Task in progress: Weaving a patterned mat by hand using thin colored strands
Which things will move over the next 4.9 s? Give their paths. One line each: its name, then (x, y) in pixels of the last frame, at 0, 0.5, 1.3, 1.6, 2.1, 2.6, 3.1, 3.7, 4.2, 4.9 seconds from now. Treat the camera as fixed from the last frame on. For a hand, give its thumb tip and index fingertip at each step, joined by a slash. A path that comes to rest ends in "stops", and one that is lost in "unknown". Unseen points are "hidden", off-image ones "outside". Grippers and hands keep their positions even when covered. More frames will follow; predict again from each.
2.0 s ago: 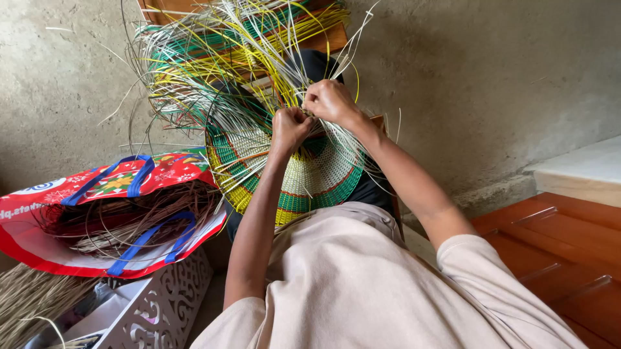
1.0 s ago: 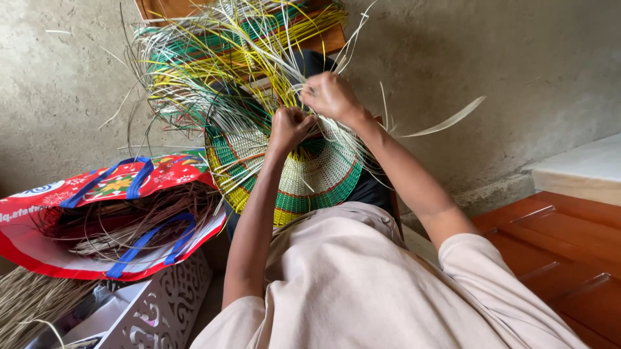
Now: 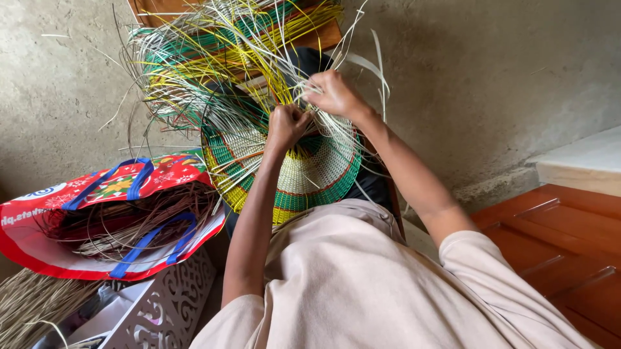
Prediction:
right hand: (306, 96)/(310, 97) (306, 135)/(322, 135) (310, 98)/(316, 105) (309, 94)/(317, 100) (309, 127)/(320, 132) (313, 103)/(319, 107) (305, 101)/(315, 101) (328, 104)/(341, 111) (308, 92)/(316, 96) (324, 92)/(322, 95)

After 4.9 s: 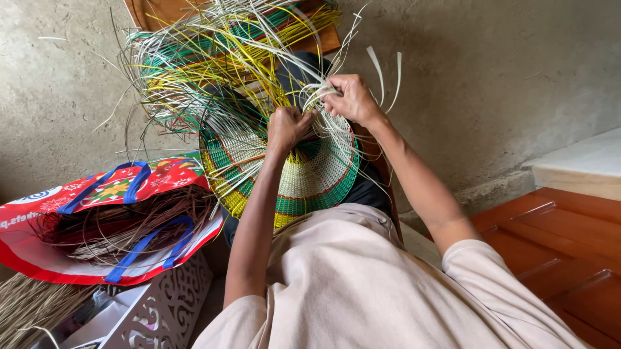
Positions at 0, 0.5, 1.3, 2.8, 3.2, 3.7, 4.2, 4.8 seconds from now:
right hand: (325, 96)/(323, 99) (308, 95)/(304, 86) (328, 106)/(339, 113) (326, 115)/(340, 115) (332, 106)/(344, 111) (314, 95)/(324, 100) (307, 90)/(312, 89) (328, 122)/(340, 130)

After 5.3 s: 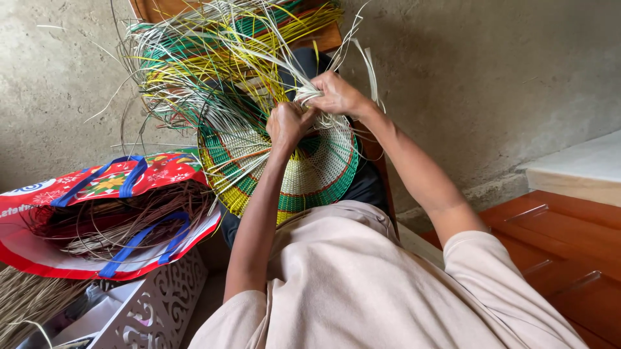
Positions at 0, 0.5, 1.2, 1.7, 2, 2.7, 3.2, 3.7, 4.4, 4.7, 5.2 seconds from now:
right hand: (305, 101)/(312, 106) (314, 90)/(318, 88) (332, 107)/(347, 112) (313, 87)/(321, 89) (323, 83)/(321, 88) (309, 91)/(308, 88) (323, 100)/(334, 102) (334, 107)/(344, 115) (307, 81)/(313, 82) (323, 89)/(314, 91) (312, 114)/(324, 110)

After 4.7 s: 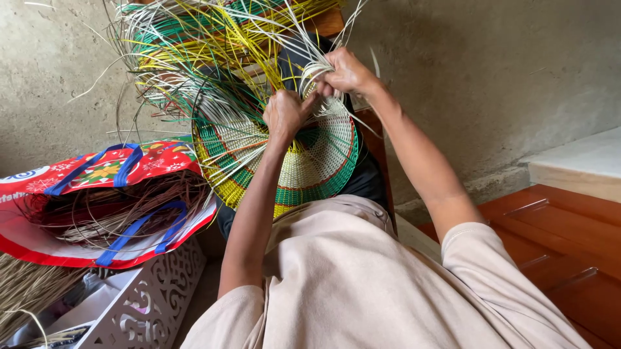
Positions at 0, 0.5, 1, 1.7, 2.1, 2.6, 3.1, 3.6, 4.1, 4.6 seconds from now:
round green, yellow and white woven mat: (277, 151) (276, 151) (276, 151) (274, 151) (272, 150) (277, 147) (276, 150) (293, 133) (282, 136) (282, 137)
left hand: (316, 95)/(297, 114) (318, 97)/(300, 111) (317, 93)/(296, 115) (304, 99)/(288, 109) (318, 85)/(289, 112) (324, 85)/(296, 103) (319, 100)/(297, 114) (293, 115)/(284, 109) (302, 125)/(293, 121) (300, 126)/(292, 129)
right hand: (328, 79)/(318, 82) (315, 105)/(328, 101) (311, 82)/(322, 87) (340, 104)/(310, 49) outside (347, 137)/(341, 116) (345, 101)/(343, 95) (347, 107)/(348, 93) (354, 109)/(347, 93) (355, 114)/(345, 93)

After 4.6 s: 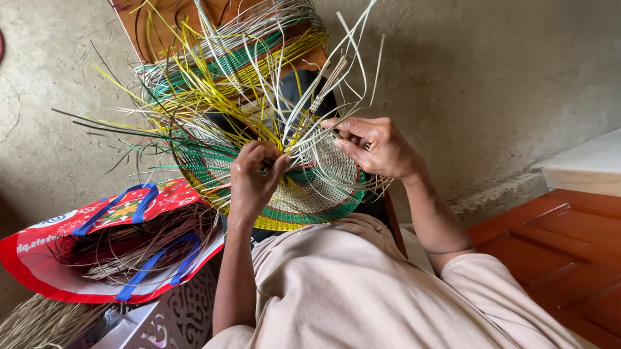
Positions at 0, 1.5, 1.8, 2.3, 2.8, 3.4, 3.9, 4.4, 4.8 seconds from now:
round green, yellow and white woven mat: (272, 170) (269, 183) (269, 182) (267, 183) stops
long white weaving strand: hidden (325, 73) (334, 53) (450, 91) (330, 133) (314, 123) (309, 117) (335, 58) (360, 45)
right hand: (338, 142)/(325, 124) (306, 112)/(307, 113) (323, 88)/(325, 89) (575, 41)/(567, 11) (356, 103)/(352, 107) (330, 99)/(329, 107) (325, 107)/(325, 115) (315, 113)/(318, 117) (324, 117)/(327, 114)

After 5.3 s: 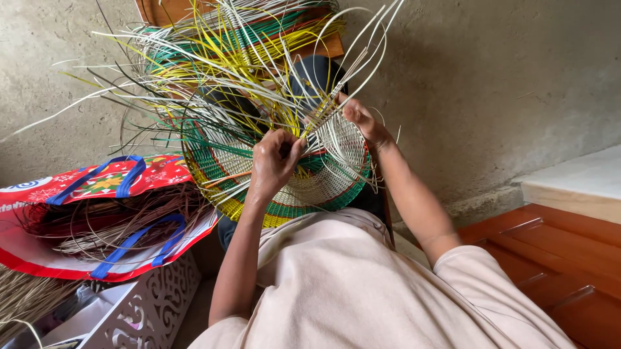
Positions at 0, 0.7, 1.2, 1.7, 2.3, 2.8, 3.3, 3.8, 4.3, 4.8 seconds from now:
long white weaving strand: (367, 12) (371, 11) (371, 11) (373, 10) (368, 10) (368, 9) (370, 16) (375, 17) (366, 64) (339, 114)
right hand: (351, 114)/(332, 101) (339, 117)/(324, 109) (328, 122)/(316, 104) (323, 127)/(318, 100) (329, 114)/(323, 109) (352, 131)/(344, 125) (387, 153)/(377, 144) (346, 106)/(336, 97) (349, 94)/(346, 79) (333, 108)/(330, 110)

